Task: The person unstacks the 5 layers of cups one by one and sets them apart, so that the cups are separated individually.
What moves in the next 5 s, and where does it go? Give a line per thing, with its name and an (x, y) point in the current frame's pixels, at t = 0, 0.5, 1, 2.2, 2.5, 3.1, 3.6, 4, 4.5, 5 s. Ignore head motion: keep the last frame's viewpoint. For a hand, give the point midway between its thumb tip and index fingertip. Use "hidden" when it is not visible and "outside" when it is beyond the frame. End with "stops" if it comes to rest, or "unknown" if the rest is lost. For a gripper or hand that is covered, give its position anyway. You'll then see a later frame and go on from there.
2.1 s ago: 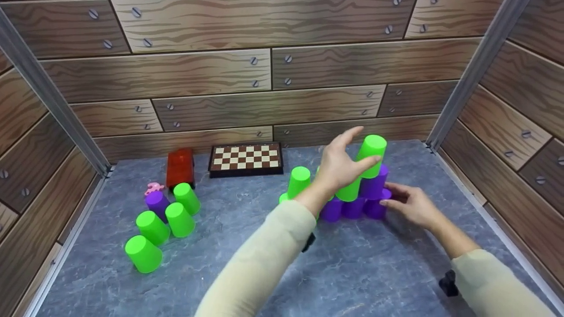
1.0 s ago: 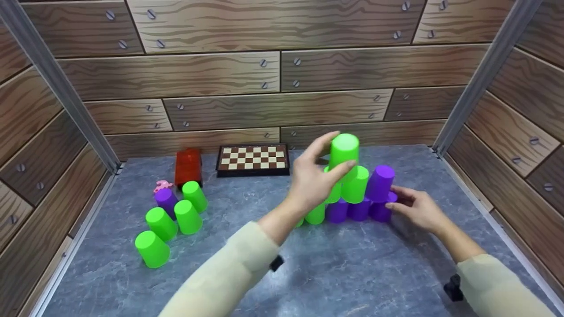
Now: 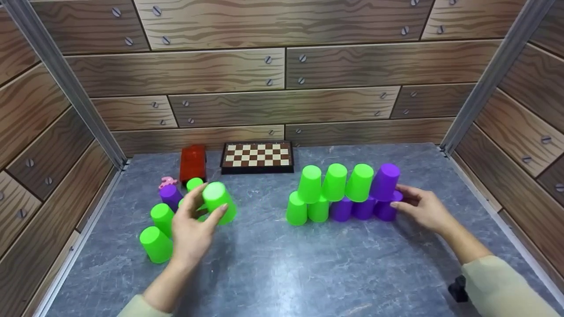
green plastic cup: (219, 203) (190, 231) (184, 241) stops
left hand: (227, 198) (197, 223) (193, 236) (194, 233) (194, 233) (195, 232) (200, 210) (270, 178) (319, 175) (320, 175)

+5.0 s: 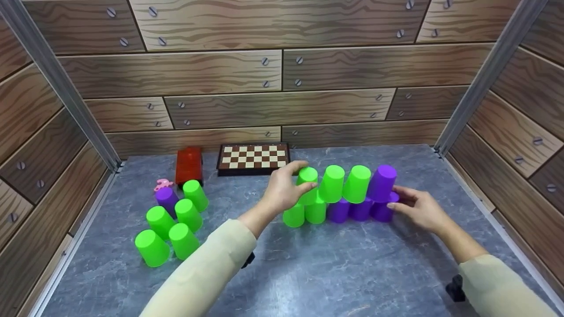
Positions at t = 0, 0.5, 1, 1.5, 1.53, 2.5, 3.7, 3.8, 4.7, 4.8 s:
green plastic cup: (307, 186) (254, 171) (222, 179) (214, 186) stops
green plastic cup: (332, 183) (332, 183) (332, 183) (332, 183) (332, 183) (332, 183) (332, 183) (332, 184) (281, 169) (270, 168)
left hand: (318, 177) (267, 163) (234, 173) (227, 180) (227, 181) (229, 187) (340, 173) (344, 174) (297, 165) (286, 164)

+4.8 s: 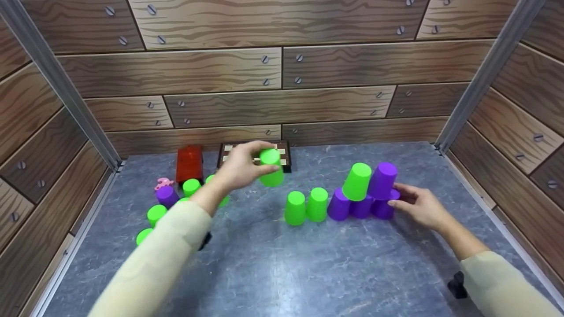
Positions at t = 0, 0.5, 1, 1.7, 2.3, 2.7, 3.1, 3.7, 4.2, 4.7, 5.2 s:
green plastic cup: (271, 166) (232, 177) (219, 195) (214, 210) stops
left hand: (286, 163) (247, 173) (233, 192) (228, 207) (226, 207) (226, 207) (225, 207) (224, 206) (256, 181) (343, 171) (370, 175)

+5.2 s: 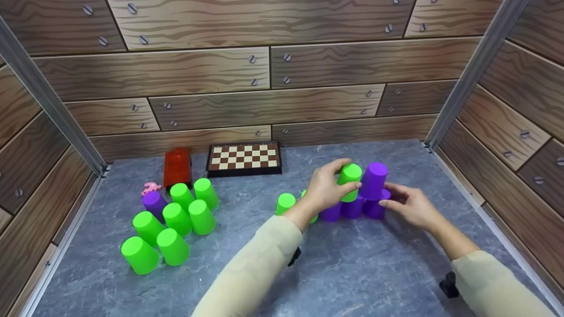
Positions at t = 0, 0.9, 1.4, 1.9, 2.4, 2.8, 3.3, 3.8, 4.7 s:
green plastic cup: (349, 182) (270, 195) (227, 213) (204, 231) (200, 238) (200, 238) (200, 239) (202, 240) (202, 243)
left hand: (361, 175) (283, 189) (239, 204) (217, 221) (213, 229) (213, 229) (212, 229) (212, 229) (272, 177)

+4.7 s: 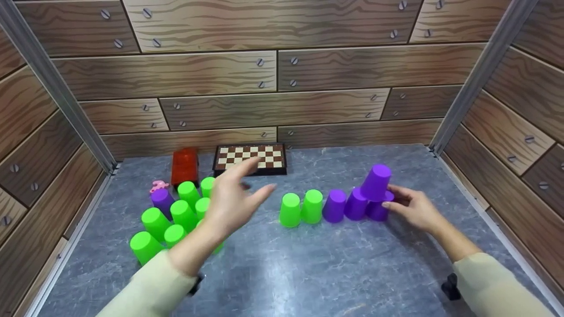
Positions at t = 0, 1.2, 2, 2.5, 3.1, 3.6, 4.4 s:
purple plastic cup: (376, 182) (378, 179) (314, 157) (265, 155) (240, 173) (235, 183) (233, 188)
left hand: (277, 175) (388, 173) (326, 149) (278, 149) (254, 168) (248, 180) (247, 186)

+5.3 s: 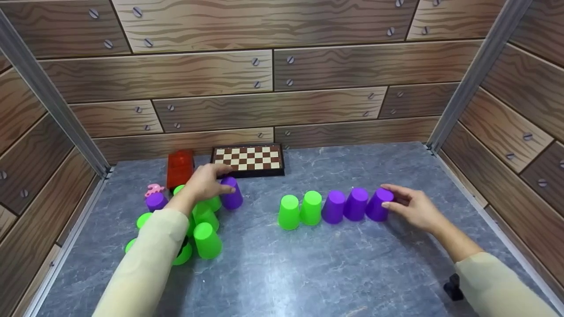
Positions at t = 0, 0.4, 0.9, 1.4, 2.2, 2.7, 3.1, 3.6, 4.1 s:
green plastic cup: (289, 212) (289, 212) (288, 213) (268, 206) (231, 209) (229, 212) stops
left hand: (244, 183) (279, 186) (304, 205) (284, 200) (248, 203) (246, 206) stops

